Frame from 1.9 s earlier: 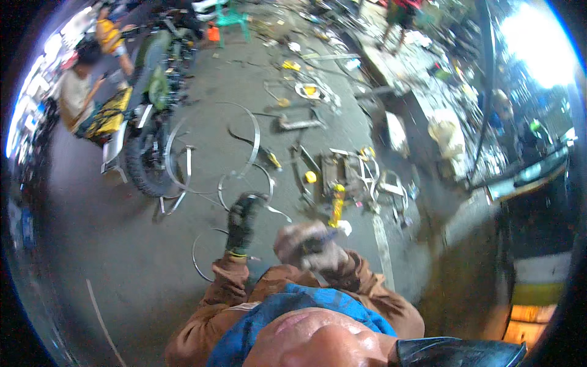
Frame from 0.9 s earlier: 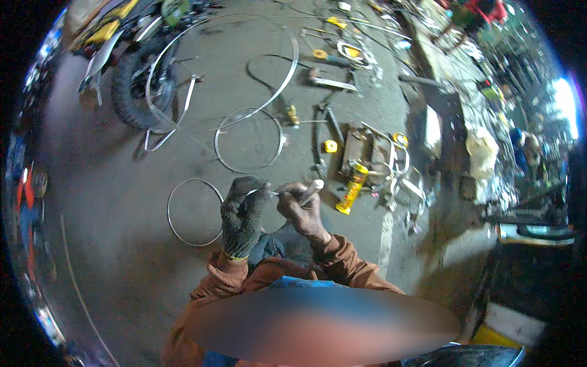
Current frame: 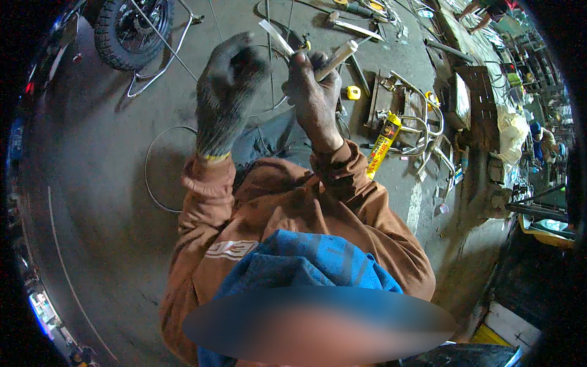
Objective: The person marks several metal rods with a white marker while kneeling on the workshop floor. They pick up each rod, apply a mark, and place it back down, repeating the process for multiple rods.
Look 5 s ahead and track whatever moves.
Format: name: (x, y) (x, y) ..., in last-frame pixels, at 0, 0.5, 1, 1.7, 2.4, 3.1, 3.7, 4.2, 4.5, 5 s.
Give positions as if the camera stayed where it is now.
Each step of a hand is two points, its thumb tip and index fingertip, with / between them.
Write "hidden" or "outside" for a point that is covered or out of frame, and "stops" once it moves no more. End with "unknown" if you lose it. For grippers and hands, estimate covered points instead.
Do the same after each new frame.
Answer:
white marker pen: (337, 60) (329, 56) (275, 26) (279, 19) (302, 29) outside outside outside outside (342, 55)
short flat white strip: (278, 39) (285, 40) outside outside (260, 1) hidden hidden hidden hidden (267, 14)
left hand: (257, 63)/(252, 47) (270, 24)/(270, 16) outside outside outside outside outside outside outside outside
right hand: (298, 55)/(295, 64) (295, 50)/(289, 57) (253, 30)/(255, 29) (256, 22)/(264, 25) (273, 23)/(288, 17) outside outside outside outside (347, 41)/(317, 45)

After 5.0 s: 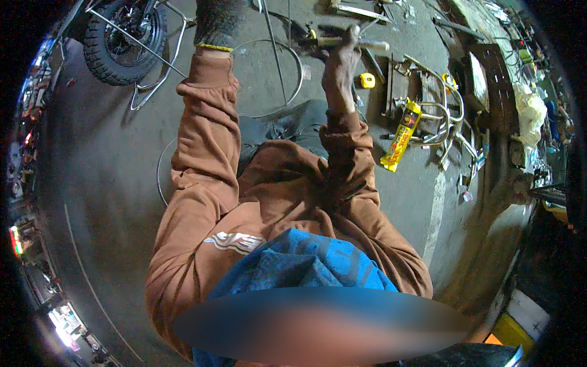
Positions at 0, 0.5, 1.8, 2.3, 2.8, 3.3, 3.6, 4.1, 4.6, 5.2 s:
white marker pen: (353, 43) (371, 172) (297, 51) (278, 49) (275, 48) (281, 45) (280, 43) (271, 49) (276, 44) (277, 43)
short flat white strip: (258, 6) (257, 8) (229, 1) (225, 6) (216, 4) (214, 5) (216, 4) (221, 4) (220, 4) (236, 1)
dark marker cap: (307, 42) (336, 220) hidden hidden hidden hidden hidden hidden hidden hidden
right hand: (357, 27)/(323, 33) (385, 199)/(352, 171) (282, 37)/(279, 28) (256, 35)/(263, 26) (253, 32)/(261, 23) (263, 28)/(268, 19) (262, 27)/(267, 17) (250, 31)/(258, 24) (256, 27)/(262, 21) (257, 32)/(259, 25)

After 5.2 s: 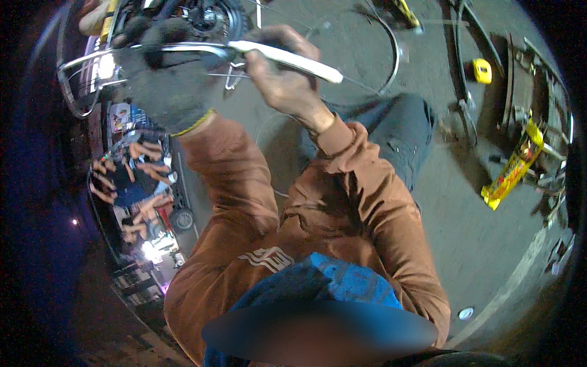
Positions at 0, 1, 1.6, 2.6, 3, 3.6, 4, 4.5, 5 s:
white marker pen: (286, 59) (336, 34) (153, 3) (367, 98) (300, 317) (322, 267) (315, 212) hidden hidden
short flat white strip: (188, 49) hidden hidden hidden hidden (211, 174) (265, 143) (256, 141) (327, 114)
dark marker cap: hidden hidden hidden hidden hidden (276, 220) (283, 176) (259, 128) hidden
left hand: (120, 56)/(121, 48) (161, 20)/(164, 2) outside (144, 21)/(155, 2) (147, 30)/(155, 13) (220, 181)/(234, 160) (273, 174)/(281, 160) (243, 125)/(256, 119) (299, 60)/(303, 51)
right hand: (247, 58)/(250, 45) (293, 0)/outside (121, 21)/outside (339, 65)/(334, 44) (298, 321)/(279, 290) (289, 229)/(302, 219) (288, 184)/(285, 168) (292, 12)/(281, 16) (262, 19)/(261, 26)

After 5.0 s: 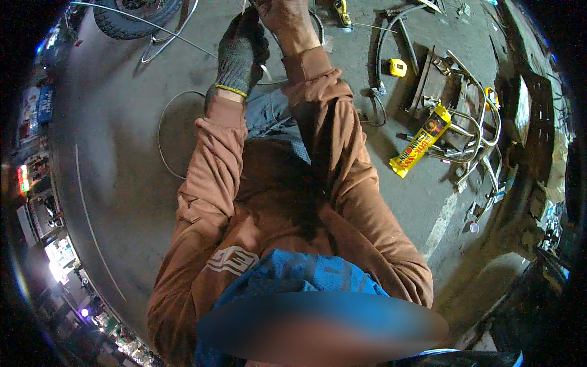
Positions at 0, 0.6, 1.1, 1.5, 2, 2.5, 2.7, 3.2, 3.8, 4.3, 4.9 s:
white marker pen: hidden hidden hidden hidden (362, 16) (369, 138) (360, 128) (385, 95) (454, 115) (439, 89) outside
short flat white strip: (263, 71) (263, 65) (264, 66) (264, 67) (239, 25) (240, 106) (234, 104) (237, 108) (259, 100) (256, 87) (220, 45)
short straight metal rod: hidden hidden hidden hidden hidden hidden hidden hidden hidden (468, 71) outside
left hand: (256, 18)/(260, 13) (267, 33)/(252, 11) (255, 22)/(258, 14) (257, 39)/(258, 12) (241, 33)/(247, 28) (243, 105)/(251, 99) (236, 97)/(248, 99) (240, 109)/(246, 111) (257, 115)/(261, 113) (256, 100)/(264, 93) (241, 44)/(239, 32)
right hand: outside outside outside outside outside (361, 118)/(363, 109) (354, 112)/(358, 101) (378, 88)/(393, 76) (446, 114)/(455, 115) (492, 87)/(504, 92) unknown

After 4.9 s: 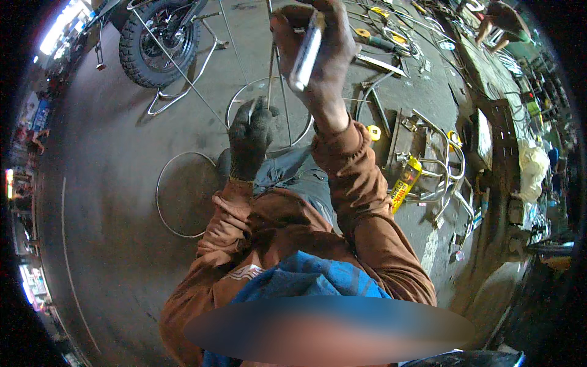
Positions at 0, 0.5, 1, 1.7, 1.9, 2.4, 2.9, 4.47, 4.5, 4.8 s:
white marker pen: (308, 50) (306, 69) (291, 69) (284, 56) (292, 56) (289, 62) (355, 67) (341, 108) (341, 109) (335, 108)
short flat white strip: (251, 110) (255, 79) (257, 77) (261, 75) (262, 74) (260, 81) (265, 65) (261, 66) (261, 66) (253, 66)
short straight metal rod: (271, 69) (261, 30) (275, 22) (270, 27) (272, 65) (273, 69) (279, 58) (269, 34) (268, 34) (250, 22)
left hand: (269, 113)/(267, 102) (267, 84)/(263, 78) (275, 91)/(273, 82) (279, 89)/(275, 78) (271, 92)/(269, 76) (277, 83)/(273, 75) (279, 76)/(274, 69) (272, 73)/(269, 70) stops
right hand: (285, 12)/outside (282, 48)/(303, 34) (276, 49)/(293, 35) (270, 37)/(287, 26) (276, 35)/(291, 22) (274, 31)/(289, 20) (341, 39)/(348, 36) (336, 88)/(339, 86) stops

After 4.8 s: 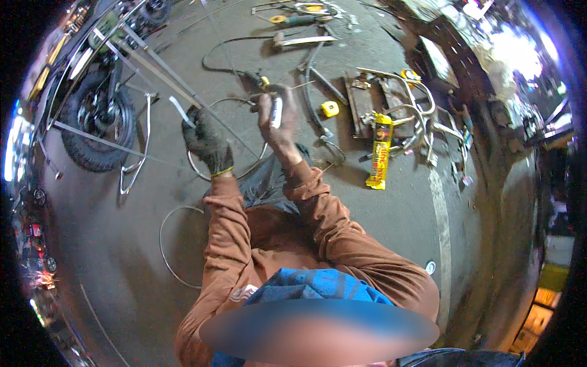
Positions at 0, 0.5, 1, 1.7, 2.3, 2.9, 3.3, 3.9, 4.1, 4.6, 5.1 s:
white marker pen: (276, 111) (273, 111) (272, 111) (284, 111) (284, 110) (283, 112) (265, 117) (248, 119) (246, 118) (246, 116) (233, 111)
short straight metal rod: (158, 73) (151, 73) (151, 71) (174, 73) (175, 72) (176, 75) (149, 73) (151, 73) (150, 72) (191, 92) hidden
right hand: (265, 94)/(270, 88) (262, 95)/(267, 89) (261, 95)/(264, 89) (270, 96)/(272, 90) (270, 97)/(272, 91) (272, 96)/(271, 92) (252, 104)/(252, 89) (229, 113)/(231, 105) (225, 115)/(227, 105) (228, 111)/(228, 103) (213, 102)/(214, 95)

